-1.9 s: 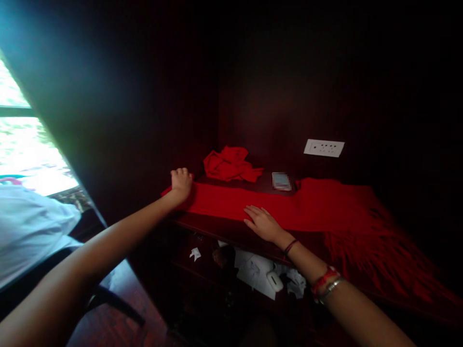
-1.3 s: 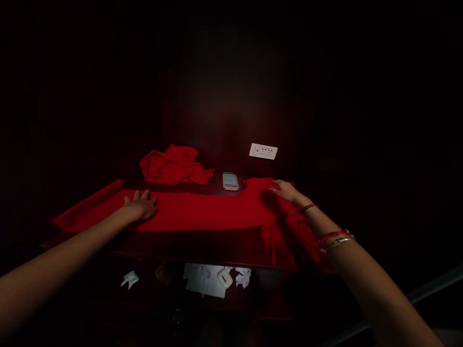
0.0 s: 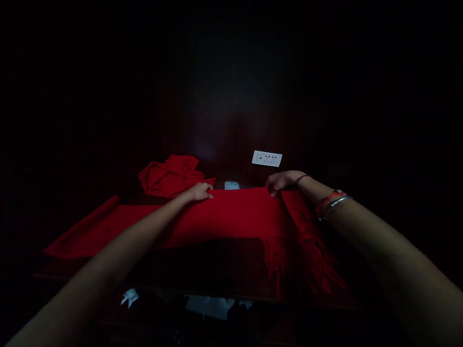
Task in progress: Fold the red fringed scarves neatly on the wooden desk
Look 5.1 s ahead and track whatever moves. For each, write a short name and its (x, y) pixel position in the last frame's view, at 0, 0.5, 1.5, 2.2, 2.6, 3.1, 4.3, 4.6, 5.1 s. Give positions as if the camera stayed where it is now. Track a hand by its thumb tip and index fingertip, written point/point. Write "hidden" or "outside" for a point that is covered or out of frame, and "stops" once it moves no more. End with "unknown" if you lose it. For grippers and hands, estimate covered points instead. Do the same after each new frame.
red fringed scarf: (195, 221) (196, 223) (196, 228) (182, 220) (177, 195) (209, 193) (212, 216) (209, 230) (209, 230)
left hand: (211, 197)/(212, 195) (195, 197)/(194, 204) (203, 220)/(207, 221) (159, 196)/(160, 198) (120, 135)/(132, 137) (137, 120)/(136, 121) (149, 174)/(143, 177) (173, 207)/(164, 207) (161, 208)/(155, 208)
right hand: (273, 195)/(269, 194) (223, 213)/(224, 212) (220, 207)/(205, 197) (225, 205)/(221, 202) (233, 201)/(228, 197) (305, 190)/(293, 185) (313, 204)/(319, 206) (295, 220)/(296, 221) (296, 216)/(299, 218)

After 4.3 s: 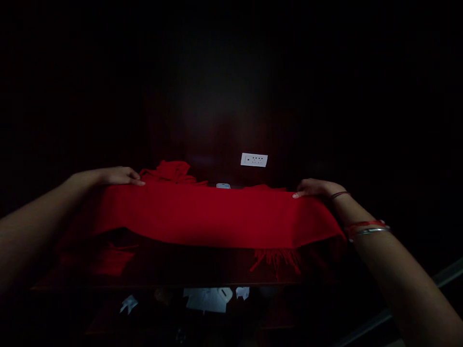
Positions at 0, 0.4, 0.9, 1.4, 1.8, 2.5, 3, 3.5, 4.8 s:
red fringed scarf: (206, 215) (204, 229) (204, 230) (206, 175) (199, 225) (194, 228) (199, 223) (195, 222) (192, 224)
left hand: (144, 181)/(138, 185) (168, 211)/(159, 212) (156, 213)/(150, 214) (120, 172)/(123, 167) (110, 231)/(120, 224) unknown
right hand: (293, 197)/(299, 198) (282, 213)/(283, 214) (282, 209)/(285, 211) (307, 173)/(306, 173) (306, 230)/(302, 228) (320, 241)/(315, 243) (274, 236)/(269, 229) (264, 235)/(259, 227) (252, 237)/(247, 235)

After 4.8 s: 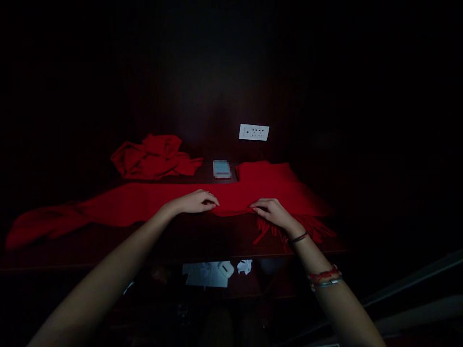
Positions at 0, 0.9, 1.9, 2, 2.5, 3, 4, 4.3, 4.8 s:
left hand: (214, 207)/(218, 209) (216, 198)/(219, 199) (154, 193)/(173, 194) (150, 201)/(171, 201) (148, 211)/(169, 206) (197, 221)/(212, 209) (236, 208)/(234, 206) (235, 208)/(238, 203) (243, 213)/(246, 209)
right hand: (254, 209)/(249, 209) (262, 199)/(256, 201) (306, 201)/(298, 195) (305, 207)/(298, 202) (310, 211)/(301, 206) unknown

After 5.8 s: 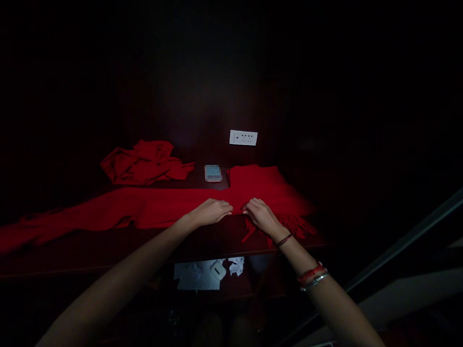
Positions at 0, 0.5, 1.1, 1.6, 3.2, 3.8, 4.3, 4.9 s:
red fringed scarf: (176, 205) (177, 206) (178, 204) (177, 205) (177, 192) (178, 197) (174, 195) (174, 192)
left hand: (230, 213)/(227, 214) (240, 208)/(239, 207) (236, 196)/(232, 198) (233, 195)/(230, 198) unknown
right hand: (244, 212)/(245, 212) (254, 211)/(251, 206) (274, 201)/(271, 199) (303, 196)/(296, 194) (298, 196)/(293, 197) (253, 208)/(253, 209) (240, 204)/(241, 204) (211, 202)/(210, 202)

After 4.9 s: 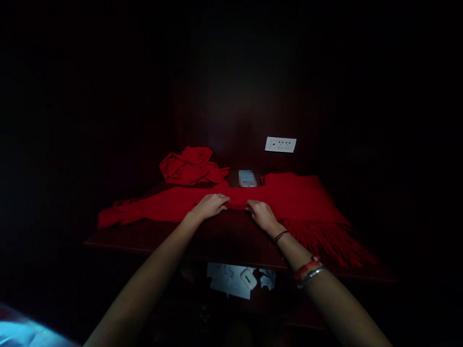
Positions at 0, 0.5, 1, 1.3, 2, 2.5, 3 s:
red fringed scarf: (216, 195) (217, 194) (216, 198) (215, 197) (213, 201) (212, 199) (206, 196)
left hand: (226, 207)/(229, 204) (228, 206)/(226, 207) (198, 202)/(207, 196) (206, 195)/(213, 193) (191, 204)/(196, 203) (182, 212)/(186, 206) (144, 186)/(155, 182)
right hand: (249, 208)/(247, 208) (242, 209)/(242, 211) (245, 208)/(243, 207) (218, 214)/(218, 203) (221, 207)/(220, 200) (231, 200)/(224, 196) (231, 197)/(226, 195)

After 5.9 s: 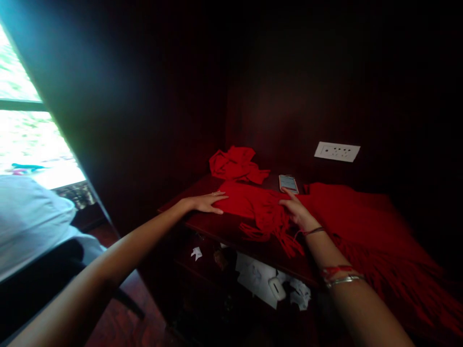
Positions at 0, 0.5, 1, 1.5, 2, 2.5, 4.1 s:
red fringed scarf: (253, 206) (253, 207) (257, 216) (265, 216) (267, 215) stops
left hand: (222, 212)/(228, 198) (217, 201)/(224, 201) (221, 201)/(229, 201) (260, 210)/(261, 202) unknown
right hand: (280, 200)/(281, 188) (278, 205)/(280, 195) (310, 215)/(297, 206) (331, 246)/(324, 249) (314, 260)/(306, 266) (278, 251)/(275, 257) (388, 218)/(390, 219)

